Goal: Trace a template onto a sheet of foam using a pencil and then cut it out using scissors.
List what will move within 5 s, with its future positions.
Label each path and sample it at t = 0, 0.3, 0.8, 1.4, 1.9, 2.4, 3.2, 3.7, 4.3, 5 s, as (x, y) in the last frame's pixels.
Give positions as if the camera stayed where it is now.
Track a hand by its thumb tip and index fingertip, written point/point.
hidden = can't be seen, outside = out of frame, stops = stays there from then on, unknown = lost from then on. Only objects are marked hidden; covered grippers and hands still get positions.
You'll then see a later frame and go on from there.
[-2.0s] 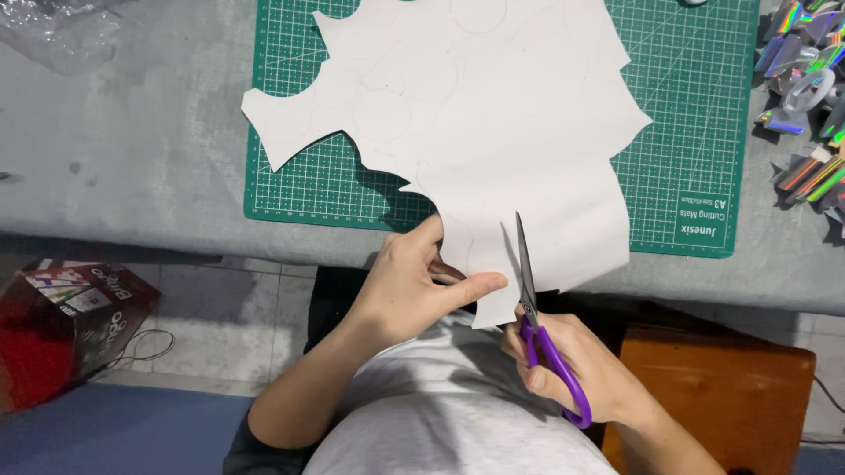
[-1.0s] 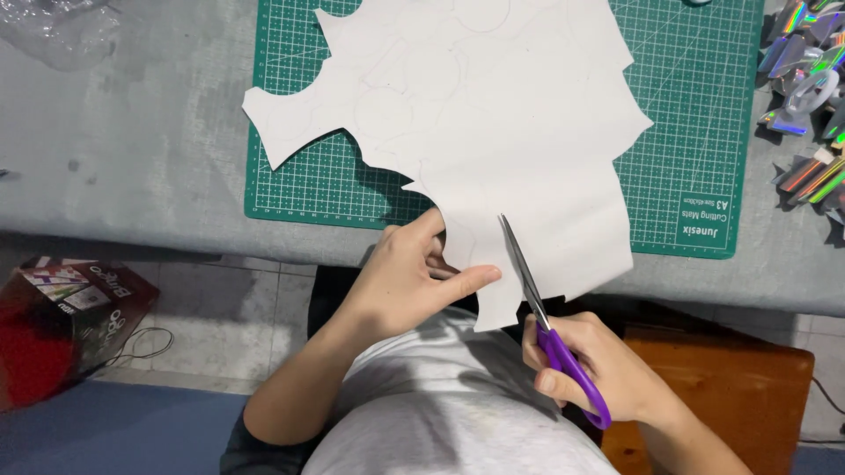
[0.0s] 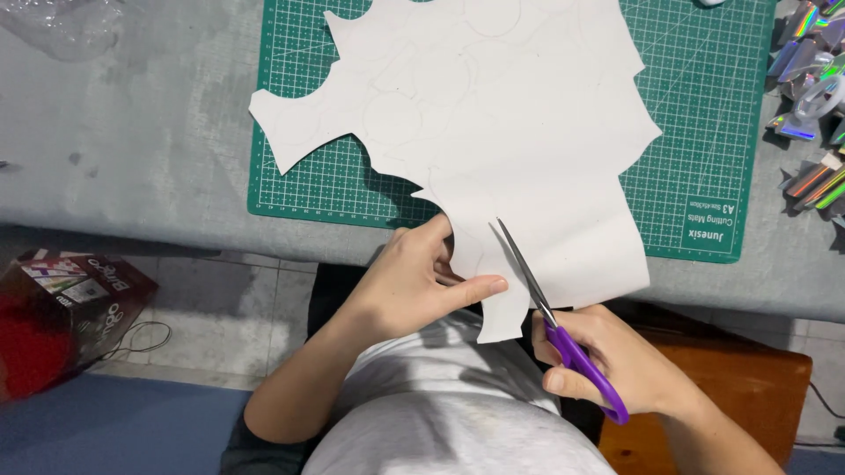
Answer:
large white foam sheet: (491, 132) (498, 130) (495, 131) (491, 136) (493, 139) (493, 140) (499, 142) (500, 143) (505, 143) (506, 147)
left hand: (498, 285)/(470, 249) (490, 272)/(464, 242) (486, 274)/(464, 240) (487, 279)/(465, 244) (480, 275)/(458, 245) (480, 280)/(455, 251) (473, 275)/(458, 234) (474, 279)/(463, 233) stops
right hand: (547, 384)/(568, 363) (547, 380)/(564, 361) (544, 371)/(557, 350) (548, 378)/(579, 356) (549, 374)/(567, 352) (547, 374)/(576, 351) (547, 375)/(578, 348) (553, 378)/(586, 347) (557, 383)/(594, 351) (554, 382)/(581, 362)

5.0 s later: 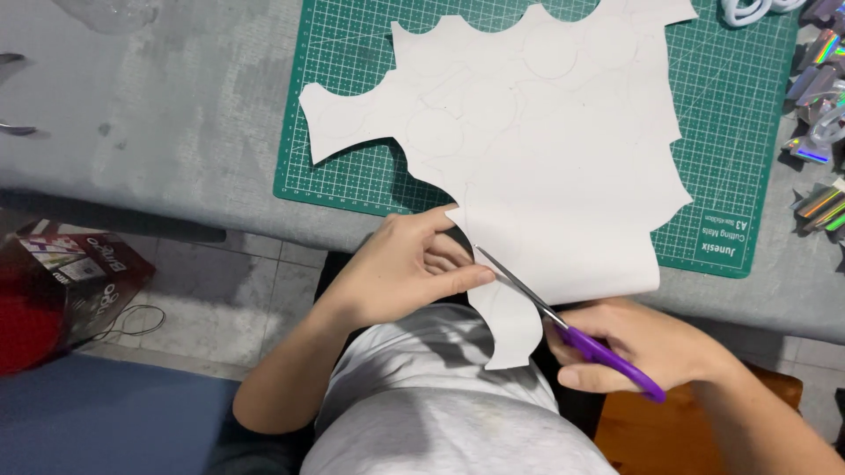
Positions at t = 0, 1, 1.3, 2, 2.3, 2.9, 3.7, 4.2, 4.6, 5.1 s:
purple-handled scissors: (565, 327) (562, 327) (557, 326) (536, 323) (533, 324) (532, 318) (530, 315) (541, 313) (549, 308) (545, 307)
large white foam sheet: (533, 145) (536, 150) (534, 148) (531, 145) (531, 146) (531, 148) (532, 148) (543, 156) stops
left hand: (489, 278)/(485, 233) (495, 281)/(493, 233) (495, 281)/(490, 223) (495, 285)/(475, 215) (495, 285)/(475, 214) (498, 287)/(480, 218) (500, 286)/(483, 216) (516, 271)/(480, 255) (520, 272)/(480, 269) (517, 272)/(481, 271)
right hand: (565, 382)/(590, 364) (573, 373)/(580, 360) (563, 376)/(563, 363) (516, 384)/(505, 370) (509, 376)/(504, 363) (518, 376)/(511, 365) (515, 372)/(510, 368) (509, 376)/(510, 360) (501, 369)/(510, 352) (502, 364)/(512, 351)

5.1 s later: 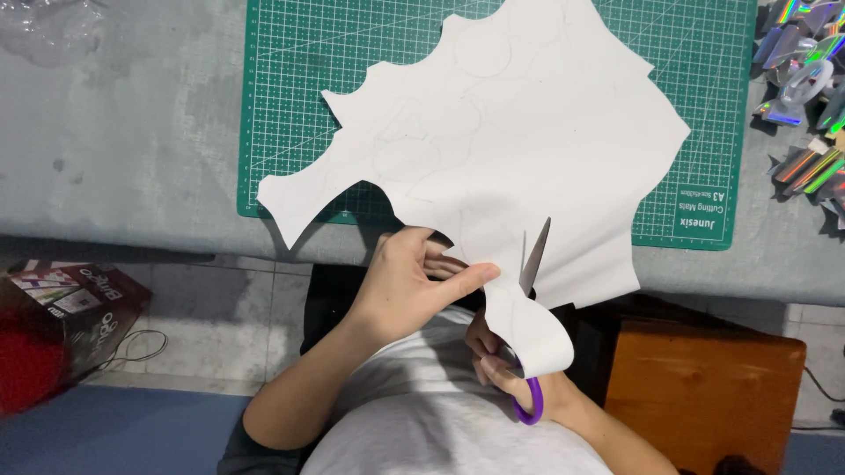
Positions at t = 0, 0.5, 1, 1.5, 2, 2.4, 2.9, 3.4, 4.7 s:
purple-handled scissors: (526, 303) (523, 303) (523, 304) (521, 309) (512, 310) (511, 315) stops
left hand: (489, 273)/(455, 274) (493, 274)/(455, 269) (491, 281)/(454, 277) (486, 285)/(458, 274) (480, 284)/(448, 292) (476, 287)/(452, 287) (462, 283)/(430, 292) (464, 286)/(436, 286) (461, 287)/(429, 296)

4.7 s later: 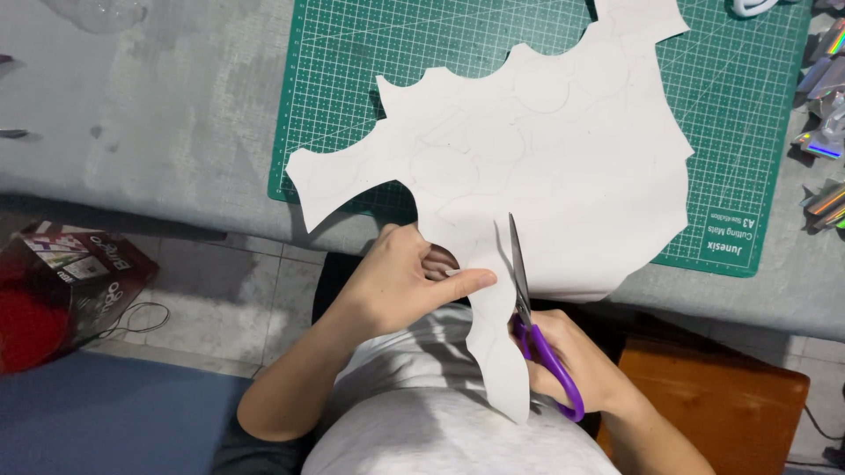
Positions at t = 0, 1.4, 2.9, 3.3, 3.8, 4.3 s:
purple-handled scissors: (526, 318) (532, 316) (538, 320) (540, 322) (543, 322) (546, 319)
large white foam sheet: (535, 166) (539, 169) (546, 175) (546, 180) (546, 178) (555, 184)
left hand: (485, 284)/(451, 291) (486, 285)/(458, 274) (489, 295)/(466, 269) (488, 298)/(472, 266) (475, 279)/(449, 262) (481, 283)/(440, 276)
right hand: (510, 368)/(513, 351) (528, 371)/(538, 353) (533, 372)/(544, 356) (540, 372)/(553, 357) (548, 370)/(558, 360) (553, 369)/(573, 356)

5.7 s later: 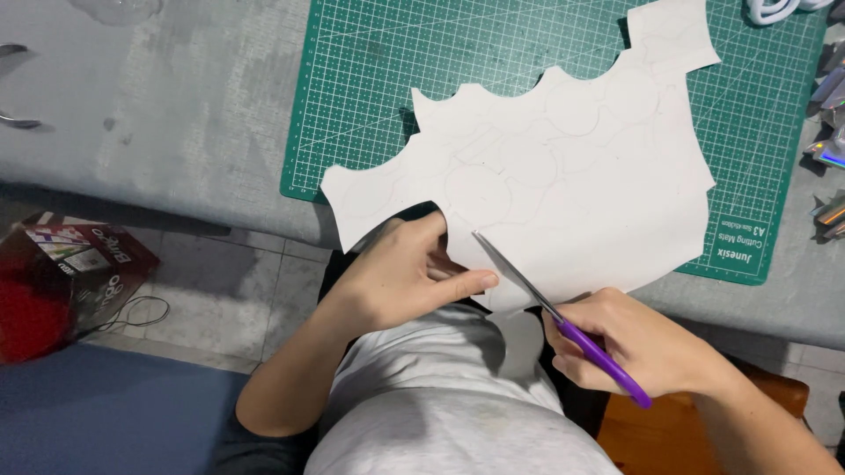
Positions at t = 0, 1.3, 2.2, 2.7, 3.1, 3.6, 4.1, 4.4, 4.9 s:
purple-handled scissors: (558, 319) (526, 319) (580, 368) (594, 305) (534, 265) (538, 256) (597, 292) (668, 356) (638, 289)
large white foam sheet: (557, 181) (566, 183) (552, 173) (555, 176) (549, 171) (535, 164) (526, 173) (529, 227) (520, 235)
left hand: (490, 280)/(469, 252) (495, 282)/(465, 261) (454, 242)/(468, 240) (447, 228)/(475, 243) (449, 245)/(475, 259) (443, 245)/(470, 266) (428, 186)/(450, 217) (514, 140)/(494, 201) (521, 129)/(473, 154)
right hand: (564, 364)/(584, 358) (504, 365)/(521, 365) (619, 439)/(595, 398) (621, 374)/(642, 344) (555, 316)/(587, 304) (561, 312)/(598, 292) (626, 356)/(651, 337) (717, 450)/(654, 396) (687, 375)/(613, 345)

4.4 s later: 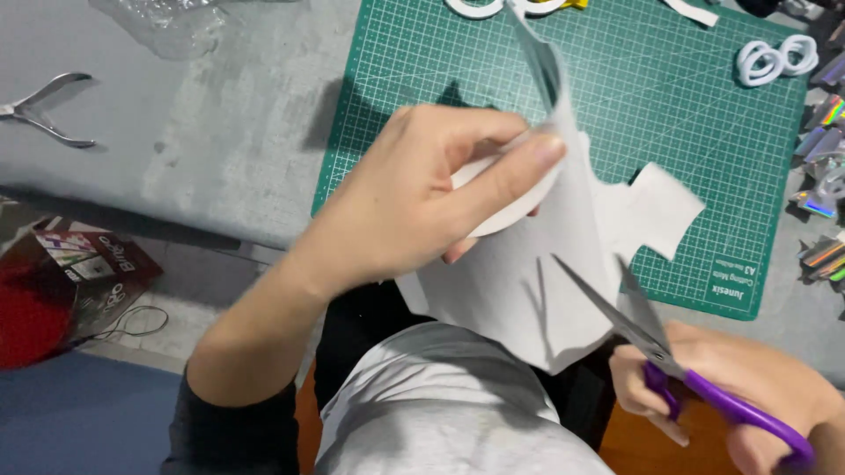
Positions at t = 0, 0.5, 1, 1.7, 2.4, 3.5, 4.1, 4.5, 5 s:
purple-handled scissors: (669, 364) (641, 302) (539, 298) (525, 262) (528, 261) (564, 260) (569, 183) (623, 142) (743, 186)
large white foam sheet: (548, 237) (538, 249) (578, 231) (583, 224) (585, 227) (550, 241) stops
small white foam cutout: hidden hidden hidden hidden hidden hidden (508, 144) (537, 142) (621, 197)
left hand: (553, 153)/(523, 209) (541, 149)/(494, 169) (534, 171)/(508, 175) (526, 200)/(505, 209) (525, 206)/(504, 206) (528, 211)/(505, 215) (552, 137)/(508, 155) (561, 166)/(559, 117) (587, 245)/(587, 233)
right hand: (718, 447)/(654, 405) (688, 381)/(615, 357) (580, 359)/(514, 343) (548, 328)/(498, 310) (557, 324)/(485, 271) (565, 322)/(569, 322) (559, 223)/(568, 242) (582, 176)/(579, 186) (667, 207)/(657, 220)

